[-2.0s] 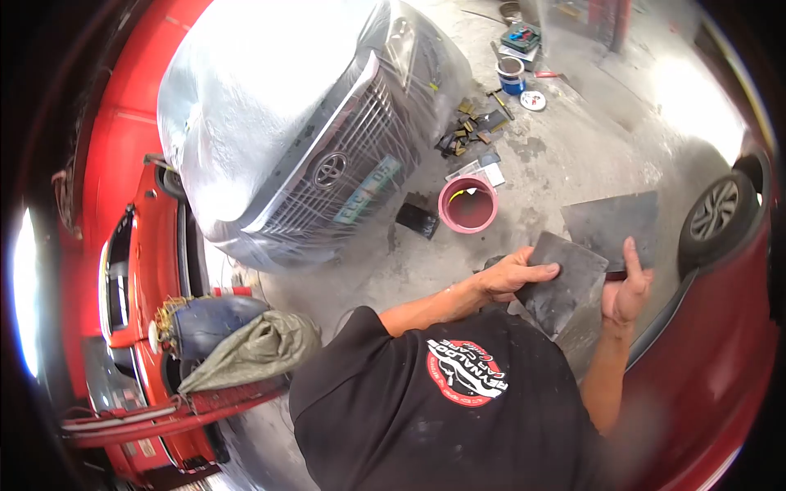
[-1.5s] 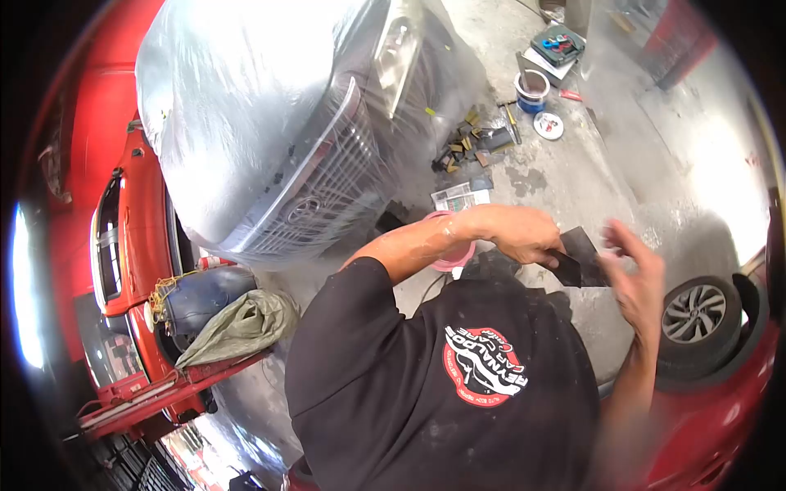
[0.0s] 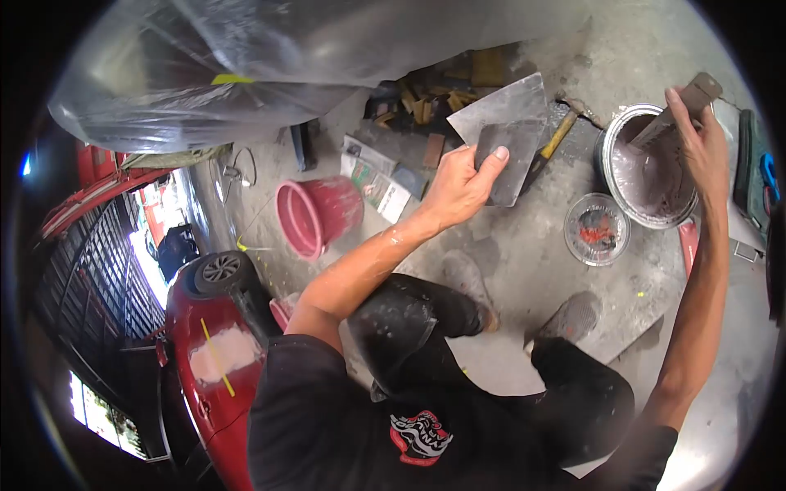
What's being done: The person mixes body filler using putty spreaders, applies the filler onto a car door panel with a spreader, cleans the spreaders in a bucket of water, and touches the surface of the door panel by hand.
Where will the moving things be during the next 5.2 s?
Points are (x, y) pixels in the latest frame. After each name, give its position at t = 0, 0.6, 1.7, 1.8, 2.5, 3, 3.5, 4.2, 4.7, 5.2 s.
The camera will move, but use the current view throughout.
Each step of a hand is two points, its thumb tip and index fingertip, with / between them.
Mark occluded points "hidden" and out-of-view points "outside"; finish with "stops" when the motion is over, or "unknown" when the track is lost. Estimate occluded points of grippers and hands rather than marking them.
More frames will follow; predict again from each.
metal putty spreader with black grip: (508, 160) (546, 136) (550, 199) (546, 220) (517, 200) (548, 215) (548, 262) (523, 179) (534, 188) (528, 175)
metal putty spreader with black grip: (494, 108) (519, 81) (519, 113) (527, 125) (541, 133) (559, 147) (584, 189) (606, 261) (610, 261) (608, 269)
long flat metal stirring blade: (673, 113) (667, 162) (765, 217) (722, 262) (707, 316) (723, 406) (661, 161) stops
left hand: (505, 153)/(500, 166) (531, 113)/(540, 110) (519, 145)/(550, 152) (513, 164)/(551, 166) (473, 142)/(517, 142) (518, 165)/(555, 165) (533, 235)/(575, 215) (500, 145)/(516, 141) (519, 158)/(529, 155) (517, 156)/(528, 149)
right hand: (670, 100)/(682, 95) (676, 148)/(678, 153) unknown

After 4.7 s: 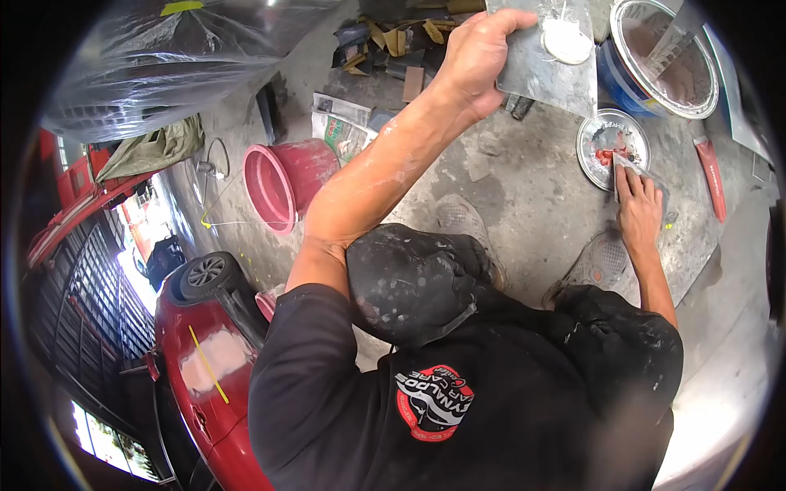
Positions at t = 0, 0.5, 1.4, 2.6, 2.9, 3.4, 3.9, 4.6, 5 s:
metal putty spreader with black grip: (549, 59) (539, 42) (570, 37) outside (164, 490) (157, 444) (146, 407) (153, 376) (144, 374)
metal putty spreader with black grip: (640, 180) (643, 184) (693, 141) hidden outside (138, 423) (139, 389) (144, 368) (147, 355)
left hand: (523, 21)/(534, 22) (522, 13)/(531, 18) outside outside/(134, 490) outside/(163, 482) (158, 446)/(160, 440) (146, 410)/(150, 408) (154, 379)/(158, 379) (145, 379)/(149, 379)
right hand: (628, 193)/(623, 165) (647, 202)/(640, 168) (688, 176)/(678, 124) unknown

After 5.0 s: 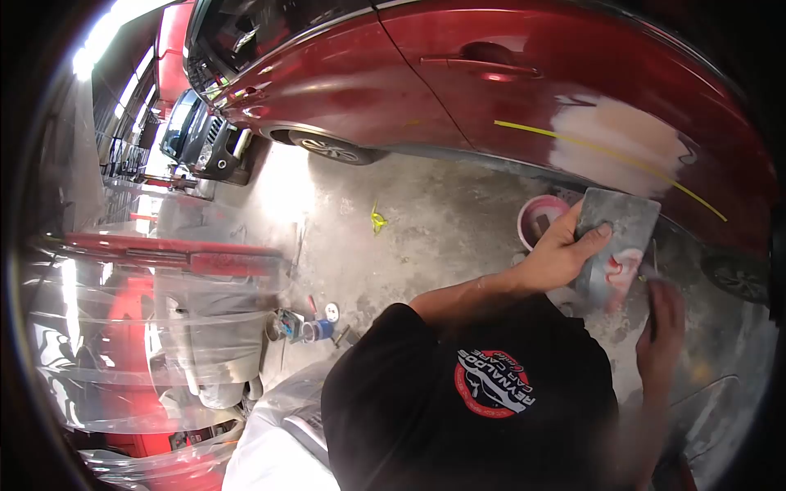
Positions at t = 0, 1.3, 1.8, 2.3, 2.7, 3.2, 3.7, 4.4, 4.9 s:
metal putty spreader with black grip: (613, 245) (625, 297) (629, 303) (603, 249) (621, 284) (618, 275) (638, 275) (610, 288) (612, 287)
metal putty spreader with black grip: (653, 285) (650, 327) (671, 313) (667, 321) (677, 305) (634, 319) (644, 309) (674, 316) (660, 324)
left hand: (607, 225)/(616, 206) (623, 276)/(630, 256) (628, 286)/(636, 265) (591, 232)/(579, 196) (615, 268)/(625, 248) (611, 254)/(617, 241) (635, 278)/(643, 249) (608, 268)/(614, 252) (603, 265)/(611, 250)
right hand: (657, 323)/(654, 284) (662, 362)/(644, 334) (666, 344)/(663, 302) (653, 352)/(655, 327) (683, 335)/(681, 297) (635, 359)/(618, 324) (640, 339)/(629, 303) (666, 348)/(658, 312) (647, 349)/(643, 320)

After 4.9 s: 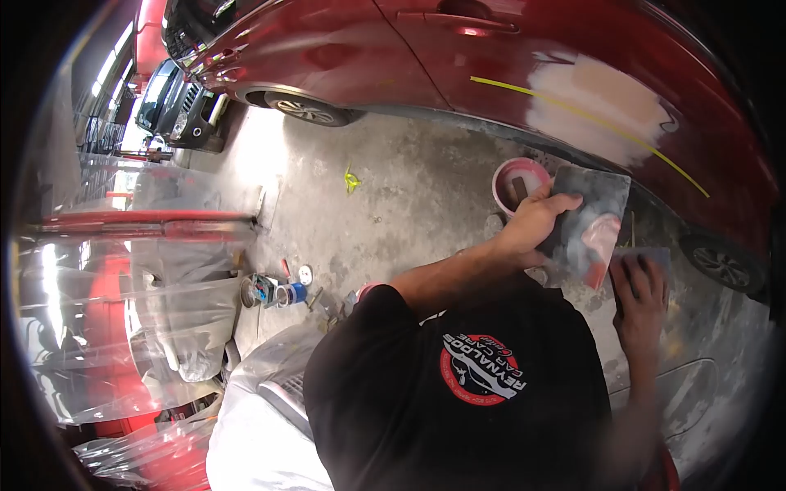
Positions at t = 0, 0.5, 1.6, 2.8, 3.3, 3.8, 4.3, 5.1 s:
metal putty spreader with black grip: (587, 225) (582, 173) (594, 222) (596, 233) (595, 229) (628, 206) (592, 215) (584, 222)
metal putty spreader with black grip: (641, 270) (607, 259) (625, 263) (675, 249) (630, 275) (635, 239) (628, 285) (634, 269)
left hand: (577, 200)/(585, 187) (575, 175)/(558, 133) (584, 199)/(587, 192) (590, 212)/(598, 192) (590, 206)/(594, 196) (617, 223)/(627, 194) (585, 194)/(589, 183) (576, 196)/(581, 184)
right hand: (627, 298)/(622, 262) (610, 288)/(594, 259) (614, 308)/(603, 266) (669, 289)/(664, 239) (622, 304)/(619, 254) (631, 280)/(626, 233) (614, 317)/(617, 289) (620, 300)/(612, 266)

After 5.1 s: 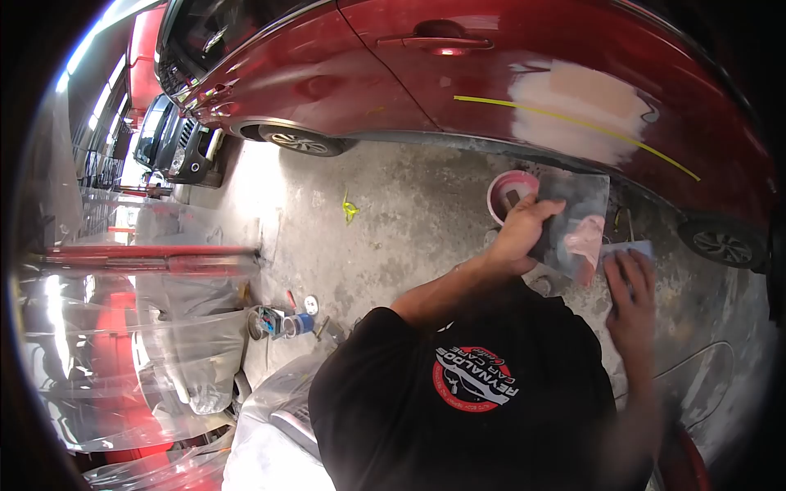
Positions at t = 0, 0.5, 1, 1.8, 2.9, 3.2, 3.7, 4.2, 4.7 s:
metal putty spreader with black grip: (571, 223) (578, 207) (580, 234) (582, 227) (592, 236) (591, 244) (587, 212) (580, 211) (540, 185)
metal putty spreader with black grip: (626, 263) (598, 261) (633, 261) (608, 263) (618, 279) (647, 266) (601, 245) (592, 259) (593, 218)
left hand: (560, 199)/(565, 187) (573, 204)/(571, 174) (571, 210)/(577, 192) (568, 205)/(576, 195) (582, 211)/(588, 196) (581, 222)/(589, 209) (580, 221)/(586, 206) (563, 197)/(568, 180) (537, 164)/(540, 145)
right hand: (617, 295)/(604, 263) (601, 299)/(578, 260) (633, 285)/(615, 253) (606, 306)/(590, 273) (616, 286)/(613, 268) (652, 281)/(650, 234) (606, 276)/(587, 235) (581, 298)/(579, 273) (604, 248)/(574, 216)

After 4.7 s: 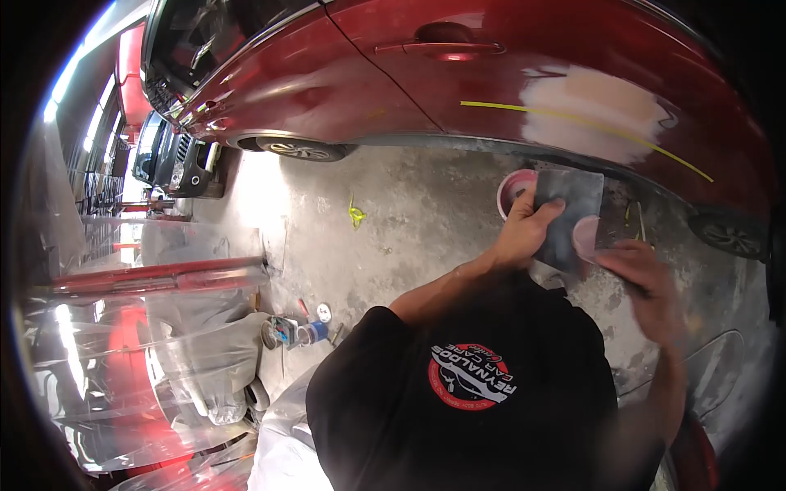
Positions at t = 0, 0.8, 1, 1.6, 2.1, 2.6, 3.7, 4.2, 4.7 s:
metal putty spreader with black grip: (566, 221) (558, 178) (553, 175) (552, 168) (544, 174) (540, 187) (527, 195) stops
metal putty spreader with black grip: (620, 260) (580, 212) (574, 200) (596, 192) (553, 197) (567, 195) (584, 147) (579, 84) (575, 104)
left hand: (564, 199)/(567, 176) (551, 170)/(555, 159) (547, 168)/(548, 157) (540, 157)/(542, 147) (542, 174)/(540, 160) (534, 179)/(536, 169) (525, 188)/(529, 183) (528, 188)/(532, 189) (529, 190)/(533, 189)
right hand: (629, 288)/(602, 261) (589, 212)/(592, 190) (577, 206)/(580, 185) (595, 199)/(601, 185) (559, 207)/(547, 194) (569, 208)/(557, 192) (587, 163)/(576, 142) (587, 96)/(563, 75) (578, 114)/(559, 93)

